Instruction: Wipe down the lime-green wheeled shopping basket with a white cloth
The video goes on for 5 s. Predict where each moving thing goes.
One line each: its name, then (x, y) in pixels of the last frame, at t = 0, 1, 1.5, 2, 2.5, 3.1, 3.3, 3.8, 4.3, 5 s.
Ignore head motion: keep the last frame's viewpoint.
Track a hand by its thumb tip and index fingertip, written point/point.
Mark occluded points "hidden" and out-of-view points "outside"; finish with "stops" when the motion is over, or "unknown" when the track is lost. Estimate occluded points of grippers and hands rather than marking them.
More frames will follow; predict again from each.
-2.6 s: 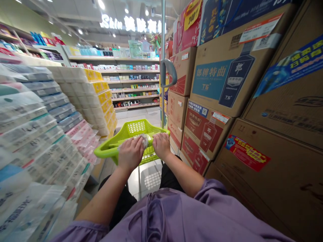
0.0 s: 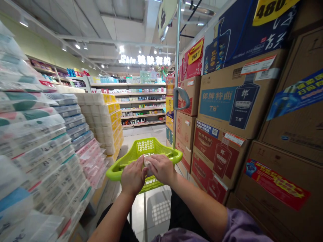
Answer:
white cloth: (146, 162) (146, 164) (149, 165) (152, 164) (148, 163) (151, 163) (153, 165) (158, 163) (152, 164) (152, 166)
lime-green wheeled shopping basket: (145, 162) (146, 162) (146, 162) (146, 162) (149, 159) (151, 160) (152, 160) (149, 163) stops
left hand: (147, 166)/(144, 156) (147, 167)/(146, 158) (146, 170)/(146, 160) (146, 173)/(146, 162) (148, 172)/(148, 160) (149, 172)/(149, 160) (150, 172)/(150, 160) (152, 172)/(151, 162) (153, 173)/(150, 161) (147, 169)/(148, 160)
right hand: (149, 165)/(145, 160) (151, 166)/(146, 160) (153, 165)/(149, 159) (155, 161)/(151, 157) (149, 167)/(147, 158) (155, 160)/(154, 158) (153, 164)/(151, 159) (161, 159)/(158, 157) (157, 160)/(154, 156) (163, 158)/(164, 160)

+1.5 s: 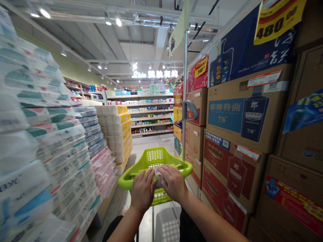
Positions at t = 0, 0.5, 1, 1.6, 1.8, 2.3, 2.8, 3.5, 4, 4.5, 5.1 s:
white cloth: (157, 175) (161, 175) (156, 174) (159, 174) (161, 176) (166, 175) (161, 175) (160, 177) (158, 175) (153, 178) (154, 174)
left hand: (155, 181)/(155, 171) (154, 184)/(155, 172) (156, 183)/(156, 171) (158, 183)/(158, 170) (158, 183)/(158, 170) (161, 184)/(160, 173) (161, 185)/(159, 172) (156, 180)/(157, 171) (155, 177)/(154, 169) (151, 179)/(148, 172) (152, 176)/(148, 170)
right hand: (162, 176)/(157, 170) (164, 172)/(160, 168) (158, 178)/(155, 169) (163, 170)/(162, 169) (161, 174)/(160, 169) (169, 170)/(166, 168) (165, 171)/(162, 166) (171, 169)/(172, 172) stops

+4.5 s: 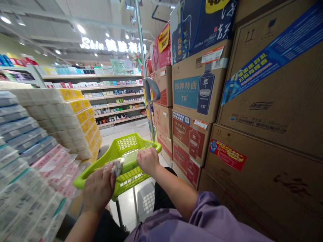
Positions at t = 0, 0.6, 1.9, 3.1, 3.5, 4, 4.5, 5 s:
white cloth: (117, 167) (118, 163) (119, 170) (128, 160) (125, 160) (128, 156) (125, 162) (129, 159)
left hand: (114, 170)/(112, 163) (115, 166)/(112, 161) (115, 172)/(115, 163) (123, 166)/(120, 155) (123, 167)/(120, 157) (123, 167)/(119, 156) (122, 167)/(119, 160) (123, 167)/(120, 160)
right hand: (138, 155)/(139, 156) (138, 155)/(139, 155) (140, 156)/(138, 152) (133, 155)/(131, 150) (130, 159)/(125, 151) (130, 158)/(129, 152) (128, 160)/(128, 153) (133, 159)/(131, 157)

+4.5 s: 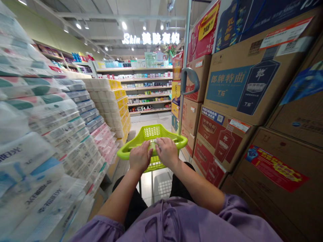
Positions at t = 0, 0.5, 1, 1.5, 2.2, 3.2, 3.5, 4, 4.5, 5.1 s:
white cloth: (154, 145) (158, 143) (159, 143) (154, 143) (152, 144) (152, 146) (152, 145) (152, 145) (150, 141) (151, 136)
lime-green wheeled shopping basket: (152, 145) (153, 146) (152, 146) (152, 145) (152, 146) (152, 145) (152, 144) (153, 143) (148, 137) (147, 133)
left hand: (152, 149)/(149, 142) (153, 149)/(150, 143) (153, 150)/(151, 143) (151, 151)/(151, 144) (149, 152)/(150, 144) (150, 152)/(151, 144) (151, 151)/(151, 143) (151, 151)/(151, 144) (149, 146)/(149, 140) (151, 142)/(151, 135)
right hand: (157, 144)/(157, 138) (161, 144)/(159, 142) (162, 145)/(160, 142) (157, 145)/(155, 144) (154, 147)/(153, 146) (156, 149)/(152, 144) (155, 146)/(153, 143) (154, 147)/(152, 143) (152, 144)/(149, 139) (154, 138)/(152, 134)

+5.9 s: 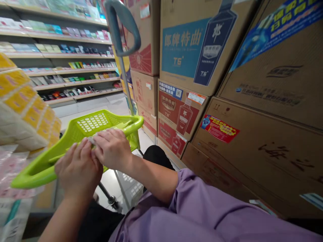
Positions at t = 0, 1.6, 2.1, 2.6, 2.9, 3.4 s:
white cloth: (92, 141) hidden hidden (91, 146) (92, 146) (94, 149)
lime-green wheeled shopping basket: (91, 139) hidden hidden (110, 138) (94, 149) (91, 148)

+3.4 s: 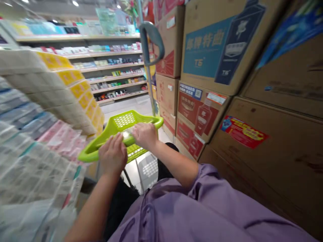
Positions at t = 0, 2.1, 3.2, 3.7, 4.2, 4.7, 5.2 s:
white cloth: (125, 135) (124, 154) (118, 158) (118, 148) (115, 142) (115, 143) (118, 143)
lime-green wheeled shopping basket: (124, 134) (127, 149) (128, 148) (127, 141) (125, 139) (125, 140) (125, 137)
left hand: (124, 145)/(124, 135) (118, 149)/(119, 153) (111, 151)/(111, 155) (113, 148)/(114, 151) (118, 149)/(116, 143) (119, 149)/(117, 142) (115, 139)/(113, 138)

